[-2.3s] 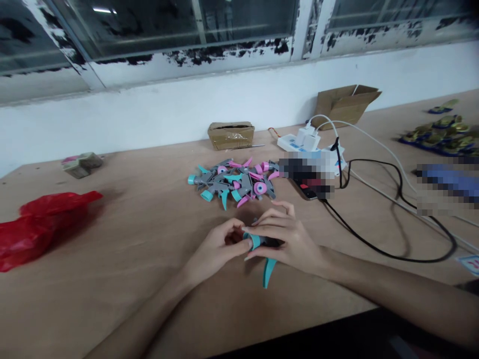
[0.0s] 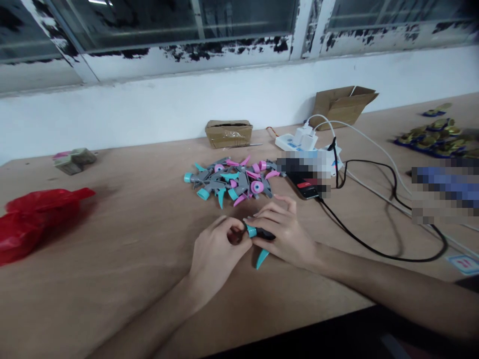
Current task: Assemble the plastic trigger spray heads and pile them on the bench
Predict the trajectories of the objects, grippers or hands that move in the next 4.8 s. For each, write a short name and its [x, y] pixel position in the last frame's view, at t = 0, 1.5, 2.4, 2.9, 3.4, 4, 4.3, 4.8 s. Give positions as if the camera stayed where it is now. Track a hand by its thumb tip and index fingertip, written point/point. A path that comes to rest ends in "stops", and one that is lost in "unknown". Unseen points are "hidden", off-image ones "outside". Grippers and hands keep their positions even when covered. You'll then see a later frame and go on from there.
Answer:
teal and grey trigger spray head: [261, 238] [260, 238] [265, 241] [261, 240] [198, 230] [193, 229] stops
teal and grey trigger spray head: [213, 188] [213, 188] [213, 188] [213, 188] [213, 188] [229, 204] [242, 217] [260, 238]
left hand: [245, 236]/[243, 238] [244, 232]/[236, 238] [243, 239]/[247, 238] [256, 239]/[244, 233] [186, 229]/[184, 225] unknown
right hand: [252, 236]/[246, 226] [249, 247]/[246, 226] [248, 251]/[246, 230] [248, 245]/[248, 228] [250, 244]/[253, 224] [254, 229]/[257, 216] [248, 263]/[254, 218] [252, 243]/[250, 230]

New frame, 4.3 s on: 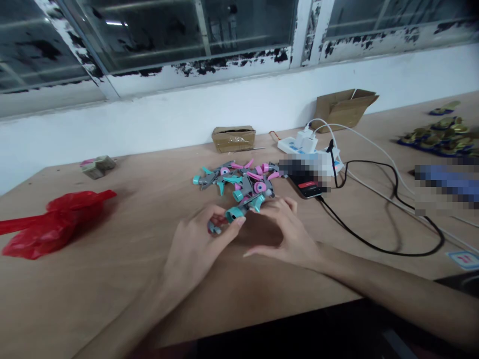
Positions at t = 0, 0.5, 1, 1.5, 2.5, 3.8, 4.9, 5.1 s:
teal and grey trigger spray head: [242, 209] [258, 229] [255, 241] [254, 242] [255, 241] [259, 233] stops
left hand: [235, 220]/[225, 221] [253, 235]/[253, 230] [249, 243]/[250, 237] [246, 244]/[249, 238] [247, 243]/[247, 240] [248, 235]/[253, 234] stops
right hand: [250, 253]/[255, 213] [254, 237]/[253, 225] [257, 243]/[248, 232] [258, 243]/[247, 235] [258, 245]/[251, 238] [255, 241]/[255, 236] stops

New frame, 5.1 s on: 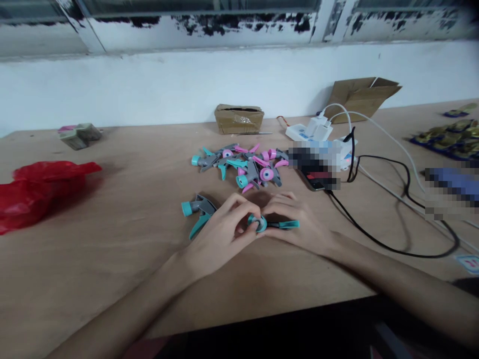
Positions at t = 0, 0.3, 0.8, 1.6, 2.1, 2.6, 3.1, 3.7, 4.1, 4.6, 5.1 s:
left hand: [256, 224]/[260, 225] [255, 227]/[259, 227] [251, 224]/[254, 229] [255, 224]/[263, 228] [260, 234]/[257, 230] [250, 231]/[256, 229] [247, 229]/[252, 227] [250, 226]/[256, 223] [252, 231]/[260, 229] [260, 236]/[258, 217] [257, 235]/[264, 228]

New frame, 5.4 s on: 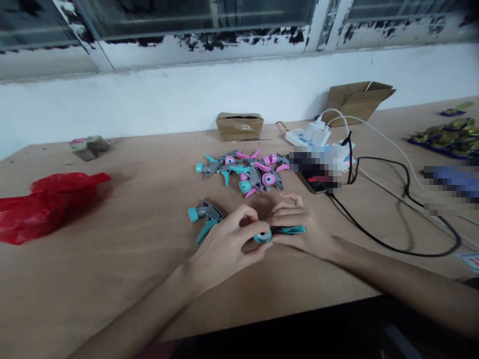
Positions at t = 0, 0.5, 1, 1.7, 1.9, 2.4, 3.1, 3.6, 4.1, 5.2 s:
teal and grey trigger spray head: [207, 215] [207, 215] [207, 215] [209, 229] [193, 206] [202, 189] stops
teal and grey trigger spray head: [275, 232] [210, 189] [200, 198] [200, 198] [194, 188] [198, 175] stops
teal and grey trigger spray head: [210, 167] [210, 167] [210, 167] [178, 162] [163, 175] [241, 213] [273, 225] [276, 235] [271, 232] [284, 204]
left hand: [264, 242]/[268, 236] [210, 196]/[210, 181] [187, 180]/[190, 179] [177, 172]/[177, 158] [160, 193]/[158, 171] [237, 222]/[238, 211] [262, 230]/[264, 220] [266, 243]/[266, 230] [254, 244]/[265, 226] [237, 204]/[240, 208]
right hand: [267, 239]/[265, 232] [263, 244]/[261, 206] [265, 232]/[263, 217] [209, 256]/[196, 219] [184, 227]/[182, 194] [260, 225]/[251, 198] [269, 234]/[260, 217] [271, 247]/[261, 227] [271, 241]/[259, 224] [275, 218]/[273, 201]

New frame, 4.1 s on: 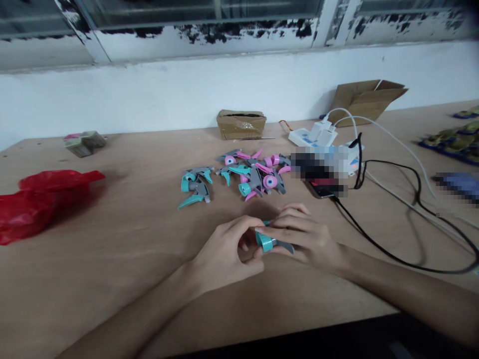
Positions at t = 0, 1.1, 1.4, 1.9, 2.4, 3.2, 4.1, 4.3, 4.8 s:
teal and grey trigger spray head: [272, 242] [286, 212] [278, 221] [277, 228] [277, 230] [273, 230] [157, 201] stops
teal and grey trigger spray head: [253, 182] [253, 182] [253, 182] [253, 182] [253, 182] [253, 182] [254, 204] [257, 217] [258, 216]
small white gasket disc: hidden [241, 203] [264, 222] [268, 229] [268, 231] [264, 229] hidden hidden hidden
left hand: [253, 254]/[265, 234] [236, 210]/[239, 213] [257, 224]/[260, 232] [260, 232]/[257, 233] [258, 234]/[266, 231] [272, 242]/[260, 224] [224, 191]/[224, 184] [233, 189]/[234, 181] [222, 186]/[228, 185]
right hand: [271, 251]/[259, 233] [276, 225]/[275, 207] [272, 233]/[269, 214] [271, 240]/[267, 222] [270, 241]/[267, 225] [268, 236]/[266, 225] [270, 234]/[271, 221] [271, 228]/[270, 219] [271, 230]/[270, 220]

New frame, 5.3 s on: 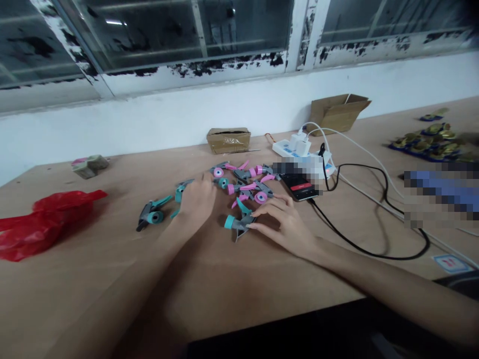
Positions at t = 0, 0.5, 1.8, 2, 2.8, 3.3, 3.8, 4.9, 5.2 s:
teal and grey trigger spray head: [239, 222] [245, 214] stops
teal and grey trigger spray head: [238, 201] [266, 233] [264, 246] [262, 247] [266, 235] [266, 234] [262, 234] [258, 250] [259, 249]
right hand: [253, 226]/[254, 219] [256, 236]/[257, 227] [256, 254]/[251, 239] [256, 254]/[248, 239] [255, 244]/[252, 229] [255, 244]/[253, 227] [253, 241]/[251, 229] [254, 251]/[244, 242] [254, 251]/[247, 240]

